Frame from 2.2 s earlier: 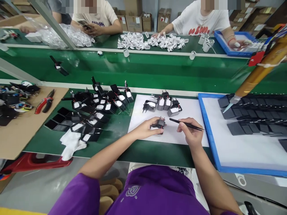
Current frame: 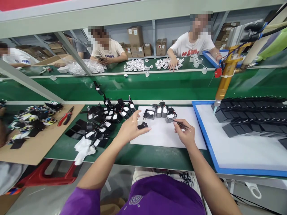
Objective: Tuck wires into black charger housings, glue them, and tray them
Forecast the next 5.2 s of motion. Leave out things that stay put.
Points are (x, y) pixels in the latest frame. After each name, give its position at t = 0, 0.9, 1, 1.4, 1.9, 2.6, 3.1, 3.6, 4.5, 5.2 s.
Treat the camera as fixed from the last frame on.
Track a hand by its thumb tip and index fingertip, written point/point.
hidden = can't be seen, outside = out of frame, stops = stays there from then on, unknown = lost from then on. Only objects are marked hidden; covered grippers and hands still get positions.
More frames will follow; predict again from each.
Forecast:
black tweezers: (178, 123) (180, 123) (179, 122) (179, 124) (179, 129) (175, 137) (173, 133) (183, 127) (186, 123) (185, 122)
black charger housing: (149, 114) (164, 130) (164, 130) (163, 130) (161, 133) stops
left hand: (150, 127)/(141, 111) (157, 133)/(174, 128) (158, 134)/(174, 129) (165, 140)/(160, 128) (162, 138)/(163, 129) (162, 139)/(163, 130) (163, 139)/(163, 129) (165, 140)/(164, 126) (165, 134)/(169, 127) (168, 136)/(168, 132)
right hand: (175, 123)/(174, 121) (175, 122)/(174, 120) (174, 122)/(173, 120) (173, 123)/(172, 121) (174, 131)/(171, 130) (167, 138)/(165, 139) (167, 135)/(165, 134) (179, 127)/(180, 129) (180, 122)/(180, 123) (179, 121)/(178, 122)

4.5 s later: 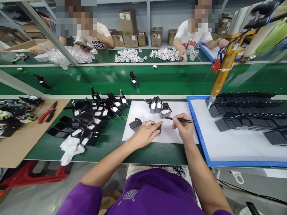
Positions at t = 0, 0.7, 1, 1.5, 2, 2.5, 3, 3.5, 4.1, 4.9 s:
black charger housing: (157, 128) (157, 130) (157, 130) (157, 130) (158, 130) (150, 132) (146, 134) (147, 133) (148, 133) (145, 132)
black charger housing: (134, 82) (134, 82) (134, 82) (134, 82) (134, 82) (134, 82) (163, 84) (138, 91) (130, 96) (120, 103)
left hand: (159, 132)/(163, 124) (161, 133)/(162, 129) (161, 131)/(161, 128) (160, 130)/(160, 128) (160, 132)/(159, 126) (155, 135)/(151, 125) (150, 136)/(146, 123) (151, 136)/(147, 125) (151, 136)/(148, 126) (149, 136)/(138, 116)
right hand: (173, 118)/(174, 120) (172, 118)/(172, 119) (172, 119)/(172, 120) (172, 118)/(172, 119) (172, 118)/(172, 119) (179, 114)/(176, 117) (166, 84)/(169, 82) (138, 93)/(141, 90) unknown

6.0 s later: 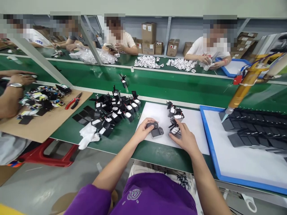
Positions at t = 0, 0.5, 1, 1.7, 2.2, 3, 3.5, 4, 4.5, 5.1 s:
black tweezers: hidden hidden (187, 130) (182, 135) (181, 140) (178, 140) (200, 131) (177, 88) hidden hidden
black charger housing: (152, 125) (150, 120) (147, 113) stops
black charger housing: (157, 132) (154, 125) (151, 117) stops
black charger housing: (175, 131) (174, 131) (168, 132) (166, 132) (165, 134) (165, 132) (165, 133) (164, 135) stops
black charger housing: (124, 82) (124, 82) (124, 82) (124, 82) (124, 82) (124, 82) (124, 82) (124, 82) (131, 92) (137, 99)
left hand: (155, 126)/(154, 122) (155, 130)/(149, 112) (155, 127)/(151, 114) (166, 140)/(169, 131) (167, 141)/(170, 132) (167, 139)/(169, 131) (166, 140)/(167, 130) (166, 142)/(167, 132) (167, 145)/(168, 134) (167, 144)/(169, 133)
right hand: (171, 133)/(175, 119) (172, 137)/(176, 119) (177, 130)/(177, 120) (174, 135)/(172, 134) (172, 139)/(170, 140) (172, 138)/(168, 137) (197, 125)/(192, 130) (172, 89)/(171, 93) unknown

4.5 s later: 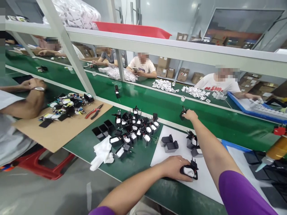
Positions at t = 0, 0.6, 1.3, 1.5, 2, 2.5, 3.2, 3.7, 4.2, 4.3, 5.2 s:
black tweezers: hidden hidden (218, 151) (216, 151) (209, 149) (209, 149) (219, 158) stops
black charger housing: (167, 140) (167, 140) (167, 140) (167, 140) (167, 140) (167, 140) (167, 140) (168, 137) (167, 142) (169, 146) (172, 154)
black charger housing: (172, 146) (172, 146) (172, 146) (172, 146) (172, 146) (172, 146) (172, 146) (174, 143) (174, 147) (176, 150) (182, 156)
black charger housing: (189, 171) (190, 171) (192, 164) (194, 168) (197, 169) (195, 170) (191, 162) (184, 154) (187, 158) (190, 163) (193, 159)
black charger housing: (175, 117) (161, 122) (163, 120) stops
left hand: (193, 186)/(193, 169) (194, 184)/(194, 168) (194, 169)/(197, 160) (193, 171)/(200, 163) (200, 175)/(202, 168) (197, 175)/(197, 167) (189, 167)/(192, 150) (172, 148)/(169, 129) (174, 153)/(170, 135) (177, 156)/(172, 137) (181, 159)/(177, 148)

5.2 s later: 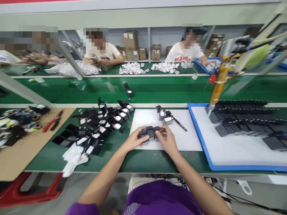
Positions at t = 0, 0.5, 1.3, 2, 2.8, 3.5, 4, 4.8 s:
black charger housing: (143, 135) (145, 135) (151, 137) (233, 96) (190, 106) (181, 121) stops
black charger housing: (151, 133) (153, 132) (156, 134) (241, 95) (212, 102) (196, 106) (194, 105) (194, 104)
black charger housing: (158, 132) (157, 128) (160, 130) (250, 93) hidden hidden hidden hidden
black charger housing: (130, 92) (130, 92) (130, 92) (130, 92) (130, 92) (130, 92) (130, 92) (176, 91)
left hand: (148, 136)/(147, 128) (149, 140)/(150, 128) (151, 145)/(151, 126) (150, 143)/(153, 130) (150, 143)/(154, 131) (151, 143)/(154, 132) (151, 143)/(155, 132) (147, 138)/(152, 131)
right hand: (156, 133)/(158, 128) (152, 138)/(157, 117) (149, 143)/(160, 119) (226, 99)/(257, 81) (199, 99)/(203, 95) (200, 110)/(198, 104) (198, 111)/(193, 103) (179, 93)/(180, 88)

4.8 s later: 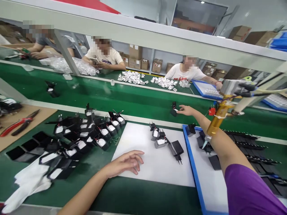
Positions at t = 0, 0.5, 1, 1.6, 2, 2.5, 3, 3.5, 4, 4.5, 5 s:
black charger housing: (176, 148) (176, 148) (176, 148) (176, 148) (176, 148) (176, 148) (176, 148) (177, 147) (205, 166) (210, 168) (210, 168)
black charger housing: hidden hidden (202, 139) (203, 138) (200, 128) (200, 129) stops
black charger housing: (174, 111) (166, 121) stops
right hand: (177, 112)/(178, 107) (167, 125)/(164, 120) (204, 133)/(201, 128) (206, 143)/(202, 137) (200, 129)/(198, 124) unknown

